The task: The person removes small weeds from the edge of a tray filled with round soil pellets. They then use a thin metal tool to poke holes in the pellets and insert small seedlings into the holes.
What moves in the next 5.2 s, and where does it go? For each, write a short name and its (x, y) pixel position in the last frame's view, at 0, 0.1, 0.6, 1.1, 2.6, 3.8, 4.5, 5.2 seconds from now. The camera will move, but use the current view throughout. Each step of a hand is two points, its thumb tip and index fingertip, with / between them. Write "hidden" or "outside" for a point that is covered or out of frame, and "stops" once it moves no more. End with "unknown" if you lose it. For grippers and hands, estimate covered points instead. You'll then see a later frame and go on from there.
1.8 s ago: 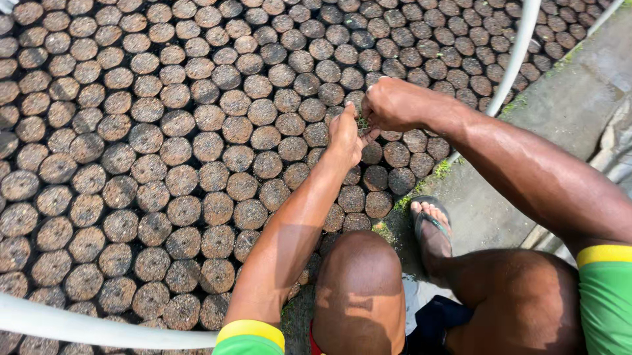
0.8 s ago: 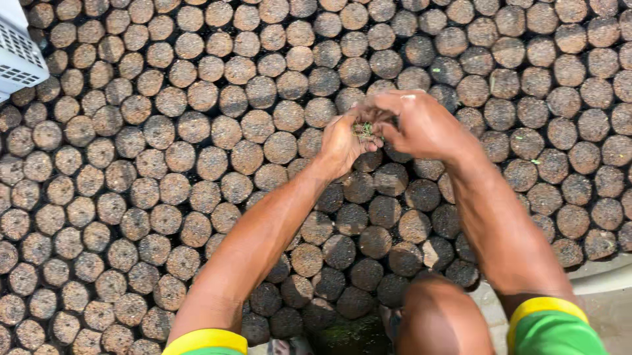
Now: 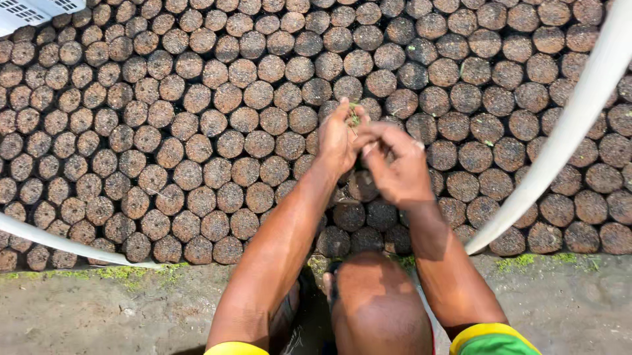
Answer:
bunch of small green weeds: (353, 116) (346, 117) (358, 99) (362, 105) (363, 104) (367, 106) (373, 103) (383, 102)
left hand: (341, 104)/(357, 114) (335, 93)/(351, 106) (350, 78)/(359, 93) (356, 84)/(373, 90) (354, 87)/(368, 92) (361, 91)/(374, 94) (366, 90)/(379, 90) (376, 87)/(390, 91)
right hand: (369, 147)/(360, 129) (359, 180)/(349, 163) (619, 162)/(584, 176) (421, 121)/(425, 112) (399, 98)/(401, 100) (404, 103)/(405, 100) (401, 83)/(404, 87) (387, 104)/(392, 97)

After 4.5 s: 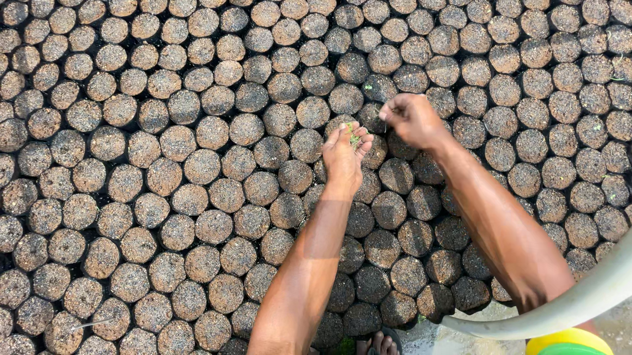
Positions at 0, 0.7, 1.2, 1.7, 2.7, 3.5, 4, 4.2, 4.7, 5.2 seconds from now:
bunch of small green weeds: (354, 138) (364, 136) (346, 126) (348, 131) (370, 136) (393, 142) (406, 149) (407, 151) (421, 167) (427, 173)
left hand: (344, 125)/(356, 124) (354, 122)/(369, 124) (336, 113)/(353, 114) (338, 116)/(355, 119) (362, 119)/(379, 124) (387, 126)/(401, 132) (401, 133)/(415, 140) (401, 133)/(416, 140) (418, 150)/(431, 159) (424, 157)/(435, 166)
right hand: (380, 116)/(382, 119) (376, 141)/(379, 133) (376, 101)/(377, 92) (382, 90)/(383, 90) (440, 119)/(435, 121) (460, 153)/(458, 154) (448, 160)/(453, 155) (453, 158)/(451, 155) (460, 188)/(456, 180) (464, 180)/(466, 179)

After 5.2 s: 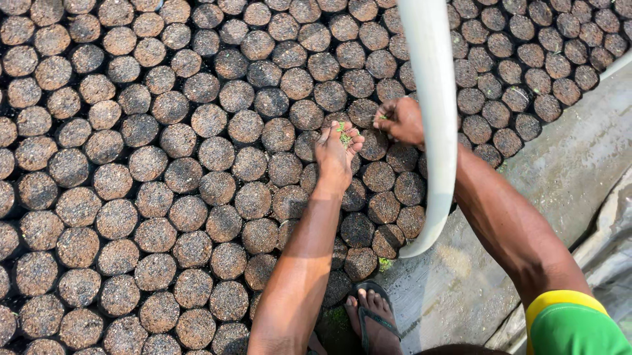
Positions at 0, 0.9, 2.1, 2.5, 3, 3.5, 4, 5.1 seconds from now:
bunch of small green weeds: (344, 135) (385, 139) hidden (395, 152) (408, 151) (402, 153) (399, 158) (296, 163)
left hand: (334, 123)/(347, 126) (378, 125)/(385, 131) (344, 134)/(351, 138) (391, 132)/(398, 148) (404, 129)/(410, 145) (398, 132)/(404, 147) (394, 140)/(404, 153) (288, 147)/(293, 169)
right hand: (375, 125)/(376, 124) (398, 149)/(398, 146) (421, 148)/(420, 150) (437, 151)/(442, 151) (462, 148)/(463, 147) (443, 143)/(447, 142) (451, 141)/(452, 144) (410, 143)/(414, 130)

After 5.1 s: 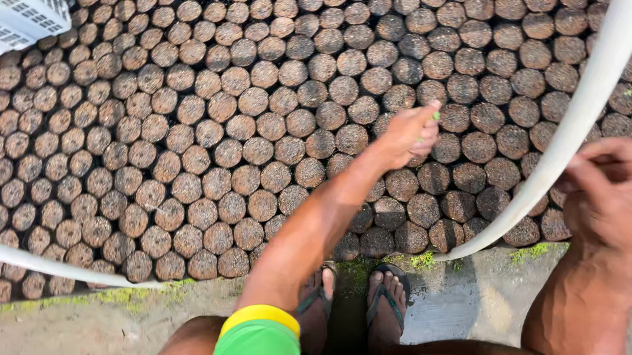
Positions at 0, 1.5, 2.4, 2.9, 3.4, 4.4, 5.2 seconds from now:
bunch of small green weeds: (434, 117) outside outside stops
thin metal stick: (156, 208) (156, 208) (156, 208) (156, 208) (129, 179) (170, 135) (219, 35)
left hand: (438, 103)/(427, 124) outside outside (2, 338)/(3, 314) (53, 205)/(32, 198) (123, 139)/(120, 133) (201, 75)/(212, 84)
right hand: (561, 162)/(577, 152) outside outside outside (94, 217)/(112, 207) (153, 158)/(155, 145) (195, 42)/(194, 46)

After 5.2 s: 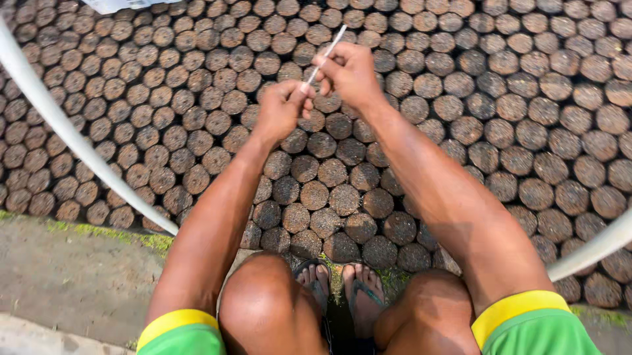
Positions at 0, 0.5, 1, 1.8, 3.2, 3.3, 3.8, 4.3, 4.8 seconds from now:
thin metal stick: (326, 55) (308, 11) outside outside (283, 7) (284, 11) (284, 1) (297, 18) (302, 23)
left hand: (307, 86)/(313, 96) (289, 93)/(288, 94) (294, 77)/(280, 58) (287, 69)/(271, 53) (298, 68)/(283, 52) (299, 68)/(284, 51) (301, 67)/(286, 52) (306, 65)/(289, 48) (309, 66)/(293, 47)
right hand: (317, 58)/(314, 61) (301, 25)/(302, 31) (278, 13)/(279, 16) (262, 7)/(262, 8) (288, 19)/(287, 21) (287, 21)/(287, 23) (287, 15)/(290, 16) (301, 28)/(301, 30) (303, 34)/(306, 35)

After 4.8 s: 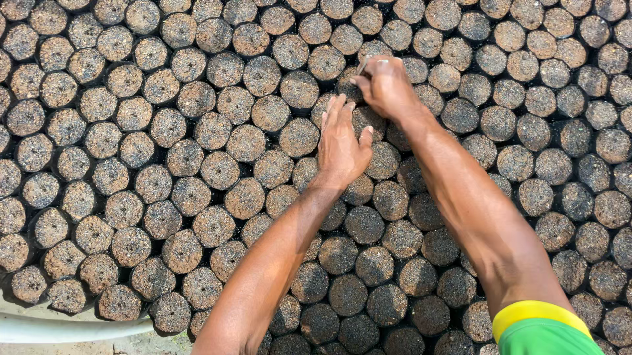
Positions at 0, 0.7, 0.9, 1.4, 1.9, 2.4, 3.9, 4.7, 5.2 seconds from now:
thin metal stick: (361, 69) (390, 76) (392, 81) (437, 75) (425, 90) (446, 81) (505, 107) (541, 110) (547, 122)
left hand: (368, 130)/(349, 102) (386, 134)/(367, 102) (388, 136)/(371, 104) (398, 139)/(381, 106) (409, 143)/(392, 109) (415, 148)/(401, 114) (464, 159)/(454, 122) (476, 152)/(464, 124) (482, 149)/(471, 125)
right hand: (358, 80)/(362, 82) (388, 84)/(387, 84) (391, 89)/(391, 89) (425, 86)/(424, 90) (424, 97)/(422, 97) (431, 91)/(435, 97) (500, 116)/(495, 116) (522, 119)/(521, 120) (537, 130)/(530, 132)

